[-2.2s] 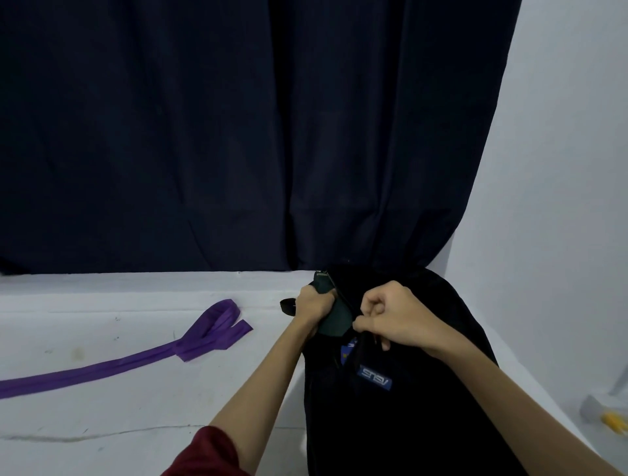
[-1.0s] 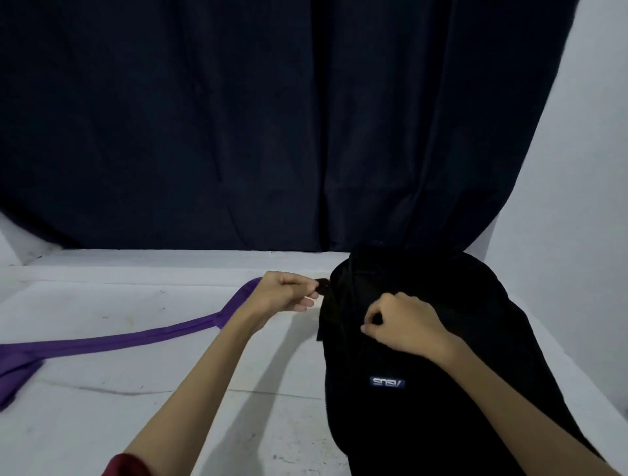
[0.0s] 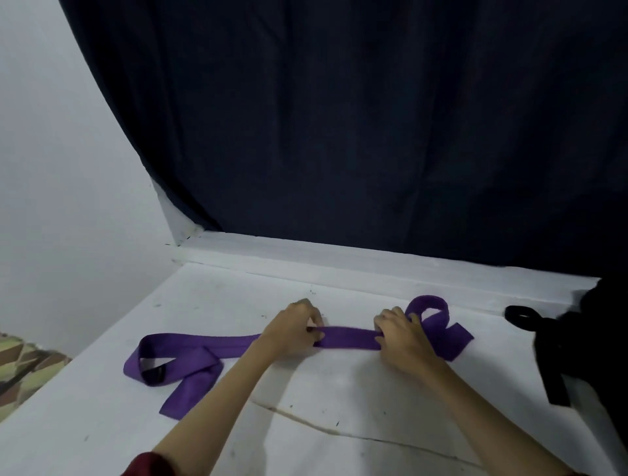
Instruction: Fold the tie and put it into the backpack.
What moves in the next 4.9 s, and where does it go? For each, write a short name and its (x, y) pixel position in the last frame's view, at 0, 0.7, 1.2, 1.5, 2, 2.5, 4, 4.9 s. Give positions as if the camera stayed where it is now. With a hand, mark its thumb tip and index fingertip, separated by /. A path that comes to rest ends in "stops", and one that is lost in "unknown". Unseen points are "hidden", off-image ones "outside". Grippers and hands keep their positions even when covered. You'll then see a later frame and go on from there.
left hand: (321, 331)/(319, 328) (625, 90)/outside (615, 92)/outside outside outside outside outside outside
right hand: (379, 328)/(376, 330) outside outside outside outside outside outside outside

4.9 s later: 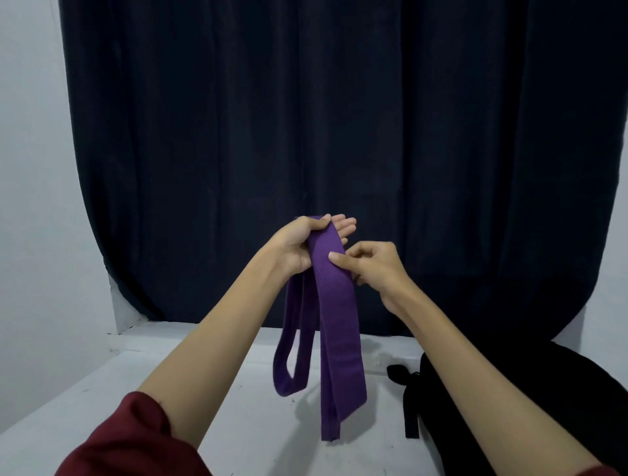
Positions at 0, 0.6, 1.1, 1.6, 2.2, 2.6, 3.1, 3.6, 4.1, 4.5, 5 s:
purple tie: (332, 304) (335, 300) (353, 292) (349, 306) (362, 289) (369, 291) (352, 326) (344, 306) (347, 321) (348, 310) (358, 318)
left hand: (332, 223)/(349, 222) (328, 215)/(341, 207) (319, 207)/(334, 212) (336, 242)/(331, 227) (331, 344)/(325, 366) (322, 361)/(313, 371) (336, 245)/(331, 255) (341, 247)/(355, 256) (323, 256)/(311, 231) (351, 261)/(362, 258) (332, 239)/(372, 253)
right hand: (327, 256)/(338, 264) (337, 313)/(349, 315) (341, 222)/(332, 235) (335, 204)/(331, 217) (358, 180)/(366, 194) (374, 180)/(375, 198) (338, 212)/(333, 223) (342, 222)/(334, 213) (336, 230)/(336, 223) (341, 223)/(340, 213) (342, 225)/(342, 212)

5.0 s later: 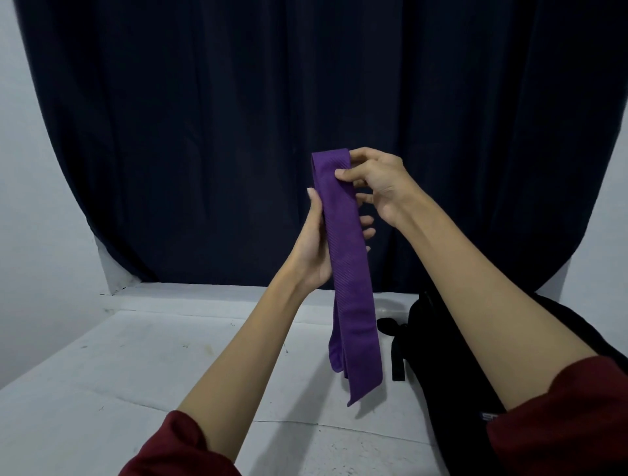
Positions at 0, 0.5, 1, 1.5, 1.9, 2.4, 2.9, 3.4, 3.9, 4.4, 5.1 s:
purple tie: (350, 270) (330, 270) (339, 243) (339, 249) (336, 244) (337, 243) (316, 285) (312, 301) (322, 281) (330, 280) (331, 264)
left hand: (324, 190)/(365, 205) (355, 225)/(360, 229) (354, 300)/(363, 289) (343, 333)/(352, 324) (343, 328)/(352, 325) (348, 235)/(354, 235) (340, 244)/(348, 247) (343, 241)/(353, 247) (334, 235)/(339, 225) (336, 223)/(339, 217) (327, 212)/(332, 206)
right hand: (334, 175)/(335, 161) (331, 174)/(334, 191) (340, 152)/(338, 156) (344, 157)/(343, 162) (347, 153)/(345, 158) (336, 155)/(333, 163) (362, 199)/(355, 225) (343, 245)/(329, 218) (339, 228)/(329, 212) (334, 232)/(317, 238) (322, 268)/(322, 273)

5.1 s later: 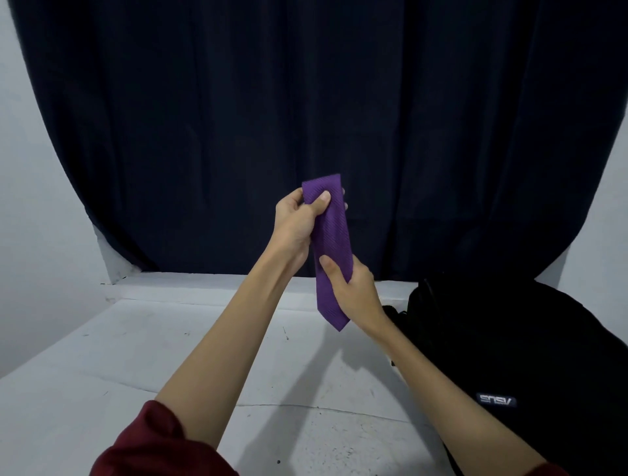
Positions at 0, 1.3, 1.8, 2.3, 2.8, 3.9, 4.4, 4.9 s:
purple tie: (332, 250) (338, 248) (347, 275) (379, 344) (430, 344) (455, 337) stops
black ASUS backpack: (515, 368) (515, 368) (515, 368) (550, 400) (550, 386) (580, 344) (576, 350) (575, 351)
left hand: (327, 198)/(333, 192) (314, 206)/(306, 205) (346, 233)/(351, 238) (389, 305)/(396, 318) (452, 315)/(457, 326) (470, 331)/(467, 314) (478, 335)/(468, 331) (478, 350)/(456, 319)
right hand: (323, 254)/(322, 260) (332, 244)/(328, 259) (346, 286)/(339, 298) (461, 346)/(479, 347) (489, 326)/(511, 328) stops

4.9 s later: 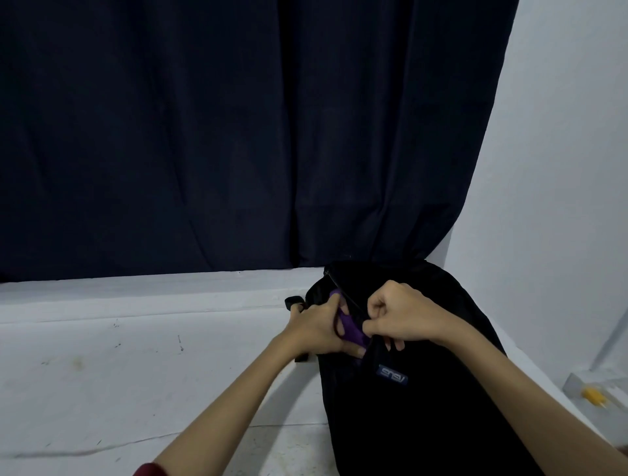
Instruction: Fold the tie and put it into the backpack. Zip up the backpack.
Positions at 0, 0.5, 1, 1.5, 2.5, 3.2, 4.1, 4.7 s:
purple tie: (349, 326) (327, 337) (327, 337) (327, 337) hidden hidden hidden hidden
black ASUS backpack: (422, 368) (418, 364) (389, 343) (381, 323) (429, 417) (433, 436) (407, 384) (409, 423)
left hand: (364, 345)/(348, 313) (293, 311)/(289, 322) (282, 281)/(294, 282) (312, 289)/(319, 290) (326, 367)/(326, 371) (292, 351)/(305, 351) (296, 339)/(296, 343) (295, 381)/(294, 390)
right hand: (365, 325)/(382, 327) (331, 341)/(350, 342) (338, 263)/(323, 266) (334, 284)/(320, 287) (340, 338)/(320, 343) (392, 316)/(367, 333) (328, 314)/(313, 322) (322, 342)/(305, 328)

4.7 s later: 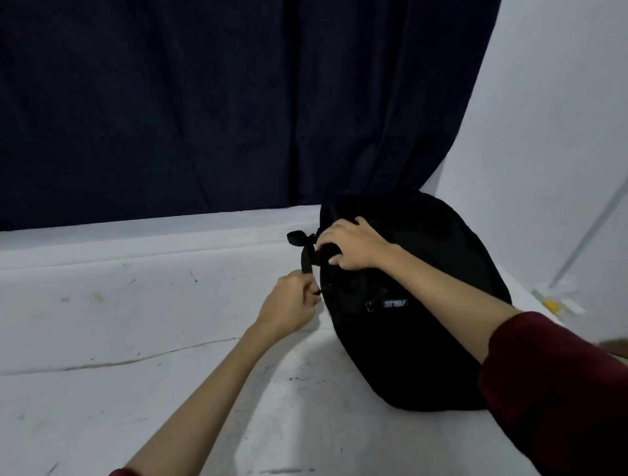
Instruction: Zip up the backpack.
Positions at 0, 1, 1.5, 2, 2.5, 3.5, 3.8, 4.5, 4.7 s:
black ASUS backpack: (417, 299) (431, 302) (428, 299) (426, 295) (433, 303) stops
left hand: (310, 291)/(311, 298) (313, 341)/(347, 342) (315, 328)/(343, 317) (311, 325)/(331, 327) (383, 365)/(388, 356) (403, 355)/(401, 354) (403, 350)/(398, 349) (422, 328)/(422, 332) (435, 373)/(414, 341)
right hand: (332, 259)/(315, 250) (349, 344)/(365, 358) (357, 346)/(370, 358) (393, 372)/(409, 406) (419, 369)/(457, 406) (431, 388)/(457, 361) (449, 347)/(461, 359) (462, 350)/(472, 325) (482, 353)/(478, 344)

